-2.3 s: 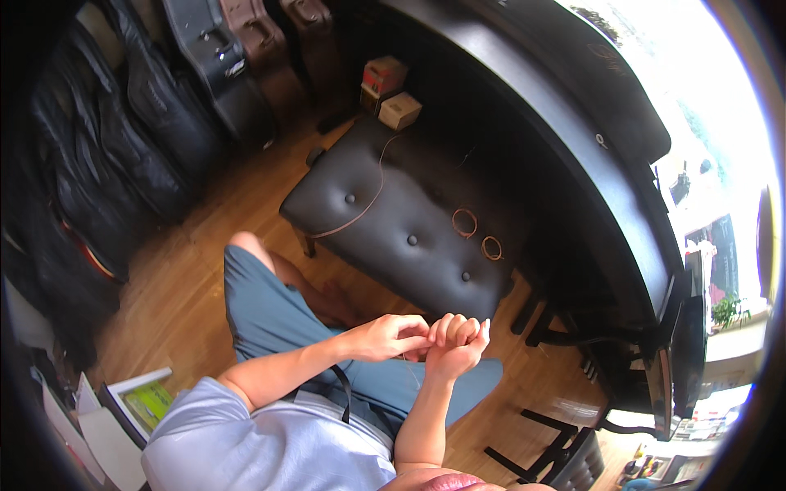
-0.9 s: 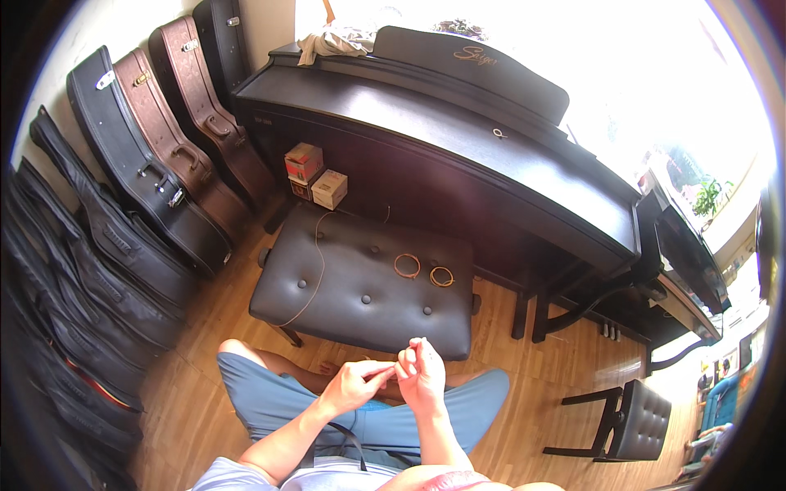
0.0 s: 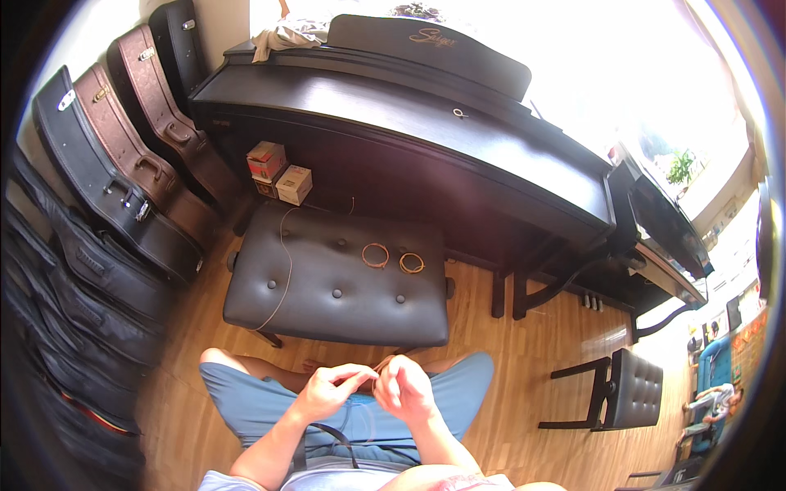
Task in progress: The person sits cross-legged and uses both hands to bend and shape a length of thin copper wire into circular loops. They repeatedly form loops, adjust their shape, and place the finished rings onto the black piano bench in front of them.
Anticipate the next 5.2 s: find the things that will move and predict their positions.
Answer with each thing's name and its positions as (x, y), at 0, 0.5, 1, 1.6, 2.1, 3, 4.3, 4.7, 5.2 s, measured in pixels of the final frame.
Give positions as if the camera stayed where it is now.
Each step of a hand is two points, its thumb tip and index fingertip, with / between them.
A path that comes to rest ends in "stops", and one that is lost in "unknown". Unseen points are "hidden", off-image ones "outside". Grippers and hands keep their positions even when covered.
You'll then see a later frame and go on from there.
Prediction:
thin copper wire: (379, 369) (364, 392) (360, 378) (350, 310) (350, 303) (345, 299) (346, 300) (345, 296) (339, 294)
left hand: (368, 379)/(375, 375) (359, 397)/(359, 384) (354, 371)/(353, 373) (349, 290)/(352, 301) (346, 289)/(349, 291) (347, 284)/(350, 291) (342, 284)/(346, 290) (343, 283)/(347, 285) (336, 279)/(342, 286)
right hand: (410, 369)/(390, 377) (370, 397)/(368, 405) (365, 374)/(355, 380) (357, 296)/(353, 298) (366, 296)/(359, 297) (355, 295)/(358, 289) (368, 292)/(362, 294) (359, 296)/(355, 292) (352, 298)/(345, 294)

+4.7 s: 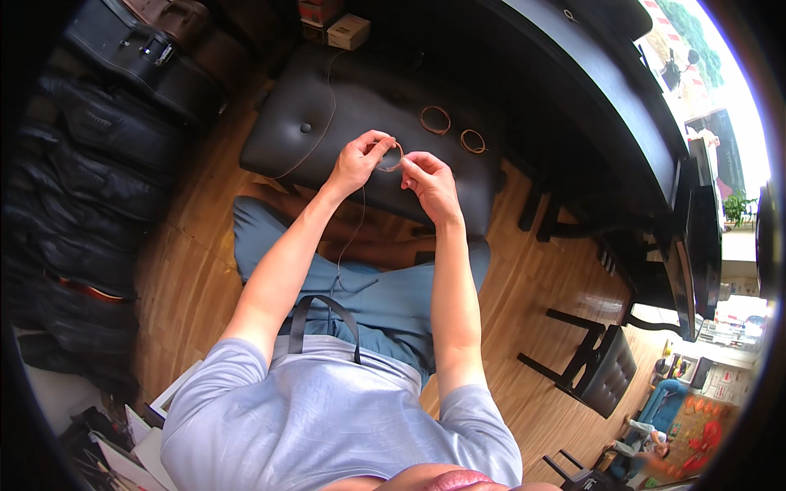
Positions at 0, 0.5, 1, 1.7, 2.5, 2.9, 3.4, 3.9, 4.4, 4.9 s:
thin copper wire: (388, 156) (382, 152) (387, 156) (382, 154) (392, 152) (388, 148) (384, 138) (377, 138) (378, 138) (366, 140)
left hand: (389, 140)/(392, 143) (382, 134)/(387, 143) (387, 137)/(390, 145) (382, 134)/(387, 144) (383, 139)/(391, 146) (375, 137)/(387, 145) (365, 129)/(381, 133) stops
right hand: (406, 159)/(401, 153) (397, 160)/(388, 153) (399, 164)/(392, 157) (392, 155)/(390, 145) (410, 155)/(403, 148) (412, 152)/(403, 147) (353, 205)/(362, 191) (394, 202)/(366, 203) (376, 226)/(370, 234) (364, 240)/(349, 253)

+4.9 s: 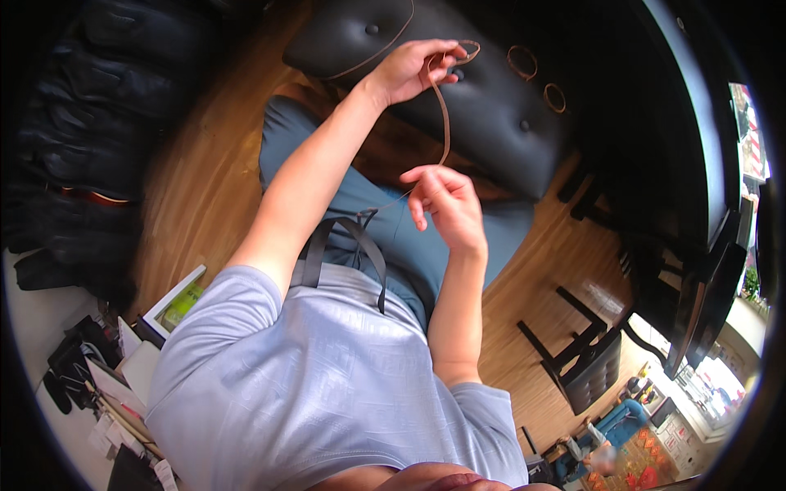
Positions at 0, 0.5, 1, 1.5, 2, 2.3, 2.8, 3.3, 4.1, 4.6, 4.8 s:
thin copper wire: (454, 59) (466, 49) (462, 106) (471, 123) (468, 130) (470, 132) (483, 146) (487, 144) (489, 94) (479, 55) (475, 53)
right hand: (426, 170)/(403, 181) (483, 173)/(469, 173) (435, 193)/(427, 193) (442, 176)/(420, 178) (412, 218)/(411, 192) (422, 227)/(412, 200) (444, 240)/(436, 198) (432, 240)/(427, 210) (477, 168)/(468, 157) (550, 235)/(558, 219) (562, 224)/(560, 218)

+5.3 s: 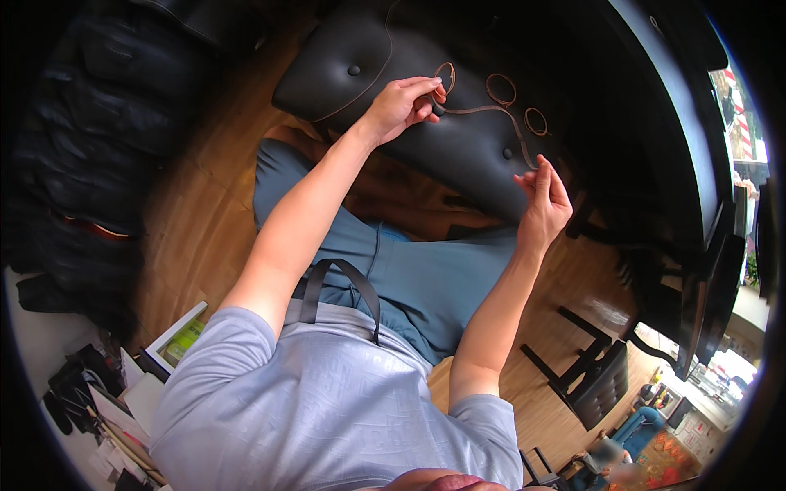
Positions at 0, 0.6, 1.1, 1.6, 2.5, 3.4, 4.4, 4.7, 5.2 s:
thin copper wire: (445, 81) (455, 99) (452, 100) (457, 109) (453, 106) (443, 106) (447, 182) (443, 199) (447, 203)
left hand: (434, 80)/(443, 94) (444, 93)/(447, 108) (441, 91)/(440, 108) (446, 100)/(442, 115) (442, 95)/(447, 109) (435, 85)/(431, 101) (434, 164)/(432, 181) (431, 196)/(430, 200) (438, 217)/(439, 215)
right hand: (540, 166)/(538, 157) (475, 124)/(471, 122) (465, 117)/(458, 115) (456, 109)/(461, 108) (479, 109)/(475, 103) (590, 183)/(580, 163) (486, 203)/(506, 196) (438, 203)/(464, 177) (451, 195)/(459, 190)

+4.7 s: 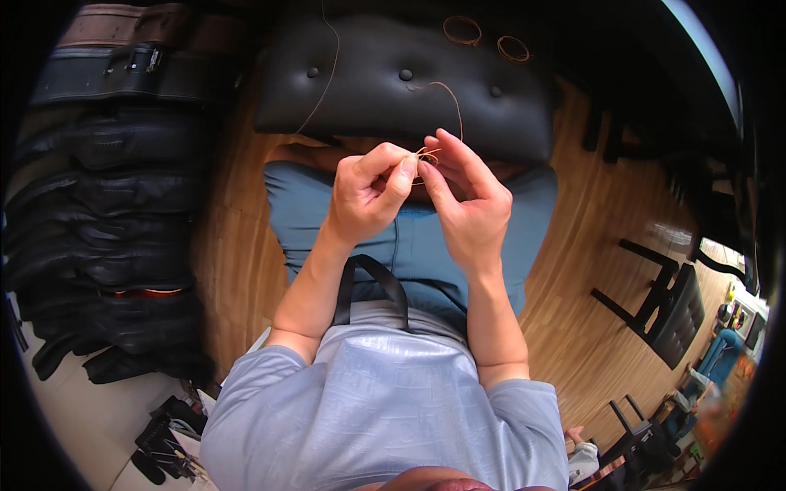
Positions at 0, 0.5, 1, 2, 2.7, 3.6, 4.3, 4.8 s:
thin copper wire: (424, 162) (432, 165) (438, 166) (434, 185) (417, 161) (417, 168) (421, 165) (418, 161)
left hand: (409, 164)/(411, 168) (426, 182)/(426, 180) (440, 190)/(438, 190) (422, 164)/(431, 174) (399, 149)/(409, 153) (397, 146)/(407, 156) (407, 148)/(415, 139) (408, 148)/(414, 142)
right hand: (421, 169)/(439, 132) (434, 156)/(441, 147) (438, 155)/(445, 138) (465, 176)/(444, 152) (421, 170)/(434, 135) (439, 174)/(422, 160) (444, 157)/(428, 149) (439, 155)/(434, 148)

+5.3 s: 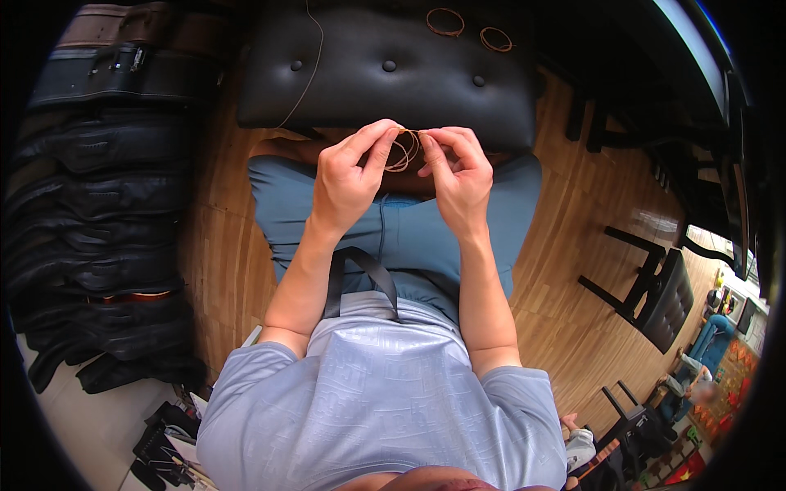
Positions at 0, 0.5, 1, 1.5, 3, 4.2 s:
left hand: (393, 134)/(394, 122) (391, 134)/(396, 127) (394, 133)/(401, 126) (395, 135)/(399, 127) (365, 117)/(380, 128) (377, 124)/(392, 136)
right hand: (428, 139)/(423, 133) (416, 146)/(416, 132) (436, 145)/(418, 120) (419, 145)/(418, 127) (431, 142)/(425, 161) (413, 153)/(411, 141)

